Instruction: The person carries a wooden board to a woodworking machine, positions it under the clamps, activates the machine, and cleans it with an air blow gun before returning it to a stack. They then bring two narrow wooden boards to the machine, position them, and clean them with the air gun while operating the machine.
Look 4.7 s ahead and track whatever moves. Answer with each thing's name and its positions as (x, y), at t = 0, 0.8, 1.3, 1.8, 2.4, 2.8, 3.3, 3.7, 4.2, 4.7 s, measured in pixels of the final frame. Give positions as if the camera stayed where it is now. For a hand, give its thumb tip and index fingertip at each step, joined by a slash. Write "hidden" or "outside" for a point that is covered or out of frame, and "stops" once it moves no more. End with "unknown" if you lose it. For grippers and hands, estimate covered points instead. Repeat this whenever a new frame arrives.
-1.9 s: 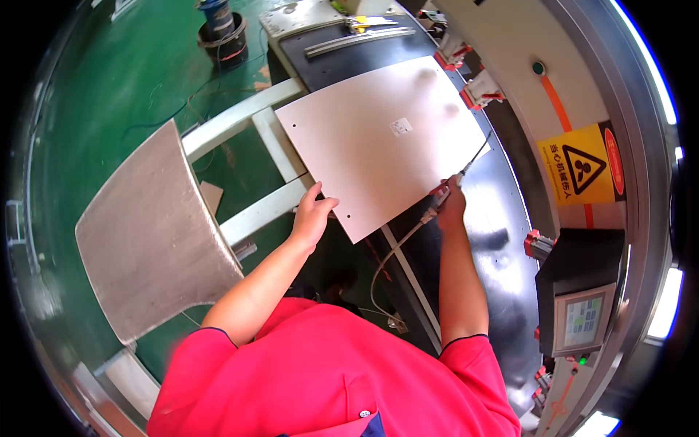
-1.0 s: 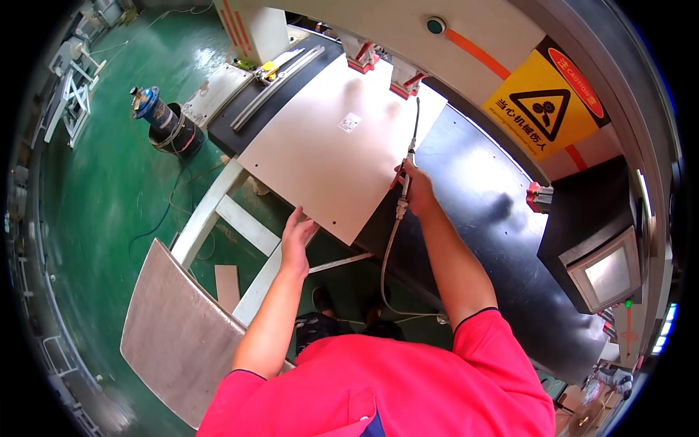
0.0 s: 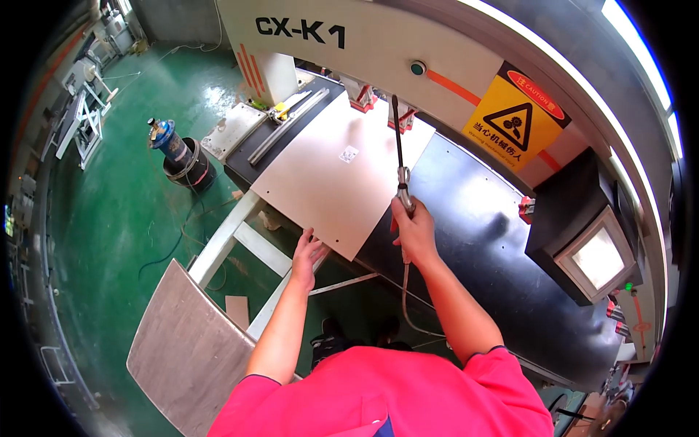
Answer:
large pale wooden board: (342, 164) (339, 168) (340, 169) (343, 171) (347, 171) (355, 173) (369, 170) (375, 169) (365, 169) (353, 173)
air blow gun: (404, 191) (414, 173) (417, 182) (413, 261) (418, 267) (442, 274) (471, 292) (486, 294) (467, 305) (439, 322)
left hand: (317, 241)/(313, 228) (317, 242)/(315, 228) (316, 241)/(315, 228) (317, 242)/(315, 228) (318, 241)/(316, 228) (320, 238)/(317, 228) (364, 253)/(349, 233) stops
right hand: (395, 200)/(397, 212) (403, 167)/(399, 189) (408, 178)/(400, 197) (410, 255)/(403, 274) (413, 262)/(407, 282) (440, 268)/(430, 286) (470, 289)/(458, 305) (485, 294)/(474, 309) (466, 304)/(458, 322) (435, 324)/(430, 339)

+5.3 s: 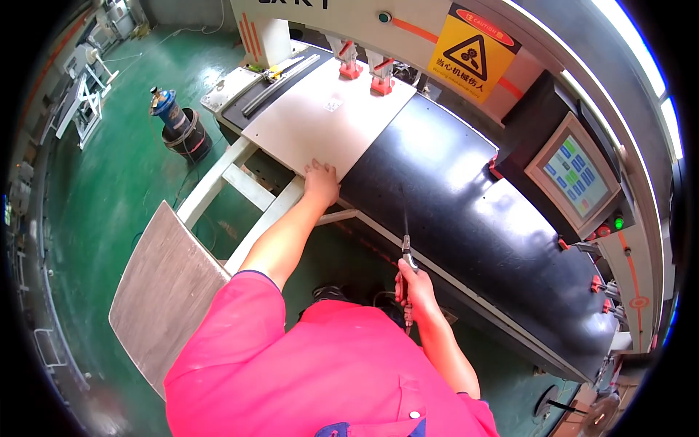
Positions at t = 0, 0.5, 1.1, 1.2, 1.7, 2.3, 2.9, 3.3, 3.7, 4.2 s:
large pale wooden board: (329, 114) (326, 114) (326, 114) (327, 114) (326, 113) (327, 113) (327, 119) (337, 146) (360, 160) (373, 169)
air blow gun: (407, 259) (396, 262) (389, 257) (390, 256) (387, 255) (389, 255) (407, 253) (414, 246) (393, 246) (395, 236)
left hand: (338, 188)/(327, 164) (337, 188)/(325, 165) (337, 186)/(326, 164) (337, 186)/(325, 165) (337, 187)/(325, 164) (337, 186)/(325, 164) (339, 193)/(328, 171) (340, 243)/(331, 218) (288, 171)/(273, 160) (311, 165)/(298, 172)
right hand: (402, 261)/(398, 280) (390, 264)/(388, 284) (384, 261)/(383, 281) (384, 260)/(383, 280) (382, 258)/(381, 280) (384, 259)/(382, 278) (403, 253)/(398, 273) (411, 246)/(404, 263) (382, 249)/(381, 257) (378, 245)/(384, 242)

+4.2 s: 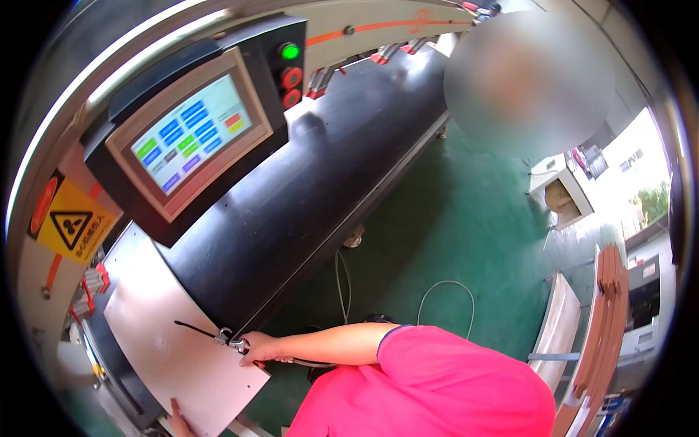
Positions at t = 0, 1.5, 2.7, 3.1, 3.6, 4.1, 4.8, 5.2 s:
large pale wooden board: (173, 341) (579, 343) hidden hidden outside outside stops
air blow gun: (237, 344) (546, 393) hidden hidden hidden hidden hidden hidden
left hand: (173, 394)/(182, 400) (559, 297)/(546, 301) outside outside outside outside outside outside/(576, 435)
right hand: (245, 365)/(243, 356) (542, 399)/(541, 392) unknown

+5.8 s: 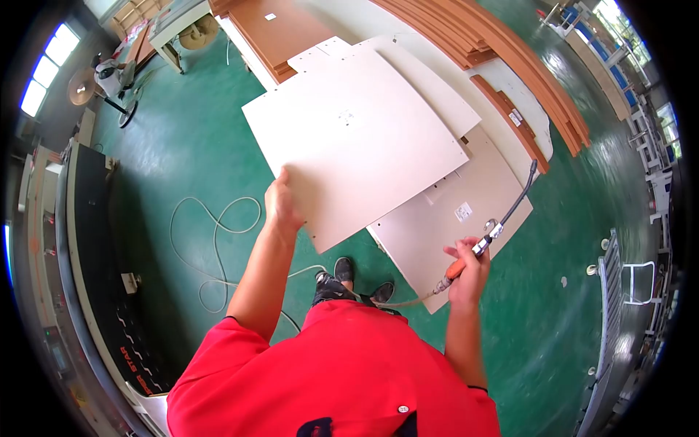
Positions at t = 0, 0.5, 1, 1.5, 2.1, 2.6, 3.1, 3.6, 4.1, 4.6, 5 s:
air blow gun: (479, 247) (457, 223) (467, 260) (425, 428) outside (477, 319) (485, 206) (489, 161) (490, 135) (495, 139) (512, 227)
large pale wooden board: (349, 133) (317, 175) (290, 185) (228, 394) (248, 416) (325, 252) (372, 145) (377, 116) (382, 108) (382, 109) (409, 138)
large pale wooden board: (431, 93) (431, 93) (431, 93) (431, 93) (431, 93) (431, 93) (431, 93) (431, 93) (403, 96) (376, 101) (397, 132)
left hand: (286, 168)/(301, 168) (240, 213)/(260, 210) (214, 253)/(233, 236) (229, 342)/(237, 335) (220, 368)/(226, 360) (228, 280)/(251, 269) (280, 165)/(293, 177) (316, 140)/(326, 153) (334, 127)/(334, 149) (321, 130)/(329, 148) (336, 149)/(340, 164)
right hand: (462, 244)/(467, 240) (444, 218)/(442, 208) (444, 260)/(450, 237) outside/(397, 425) outside (458, 316)/(462, 308) (473, 195)/(475, 201) (478, 149)/(481, 158) (483, 121)/(483, 130) (485, 134)/(487, 139) (511, 212)/(509, 212)

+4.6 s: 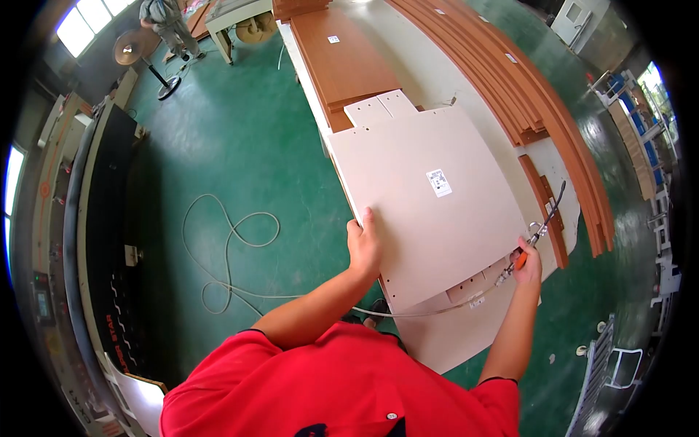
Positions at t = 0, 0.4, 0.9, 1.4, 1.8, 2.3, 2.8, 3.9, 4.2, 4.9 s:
air blow gun: (529, 245) (517, 335) (503, 419) (500, 429) (525, 382) (531, 352) (528, 340) (525, 353) (520, 360) (498, 279)
large pale wooden board: (433, 197) (448, 243) (519, 366) (501, 382) (490, 356) (487, 332) (484, 321) stops
large pale wooden board: (433, 200) (451, 245) (517, 355) (496, 377) (485, 352) (483, 330) (480, 319) hidden hidden hidden
narrow pale wooden board: (366, 113) (366, 113) (366, 113) (366, 113) (366, 113) (366, 113) (366, 113) (366, 113) (408, 173) (404, 217)
narrow pale wooden board: (396, 104) (396, 104) (396, 104) (396, 104) (396, 104) (396, 104) (396, 104) (396, 104) (396, 104) (443, 168)
left hand: (367, 210)/(369, 225) (380, 246)/(378, 254) (482, 365)/(469, 354) (471, 379)/(459, 376) (446, 363)/(439, 366) (441, 347)/(426, 355) (444, 342)/(426, 352) (447, 321)/(435, 321) (457, 293)/(452, 284) (426, 322)/(431, 317)
right hand: (522, 237)/(522, 243) (520, 322)/(519, 320) (510, 413)/(509, 411) (504, 422)/(503, 419) (525, 378)/(525, 374) (528, 346)/(529, 349) (523, 336)/(524, 337) (523, 345)/(524, 342) (519, 351)/(517, 346) (499, 265)/(495, 267)

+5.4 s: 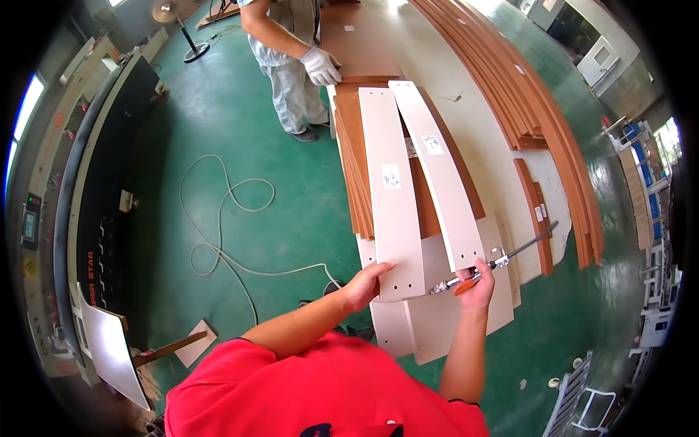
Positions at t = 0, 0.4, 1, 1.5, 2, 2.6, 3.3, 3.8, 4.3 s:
air blow gun: (481, 272) (477, 313) (449, 317) (432, 317) (431, 310) (432, 308) (433, 339) (432, 356) (416, 367)
narrow pale wooden board: (391, 180) (393, 181) (380, 187) (379, 202) (380, 197) (380, 194) (385, 218) (382, 233) (372, 239)
narrow pale wooden board: (435, 153) (443, 171) (405, 181) (396, 186) (397, 182) (395, 179) (402, 208) (400, 222) (396, 231)
left hand: (393, 262)/(402, 265) (395, 260)/(408, 263) (392, 257)/(409, 261) (397, 264)/(411, 264) (404, 268)/(409, 263) (404, 263)/(407, 265) (397, 264)/(407, 268) (399, 278)/(404, 272) (379, 326)/(389, 294)
right hand: (480, 259)/(477, 264) (478, 303)/(475, 304) (441, 310)/(439, 296) (419, 311)/(421, 302) (420, 302)/(428, 294) (422, 297)/(428, 285) (426, 330)/(431, 315) (422, 350)/(430, 332) (403, 366)/(417, 340)

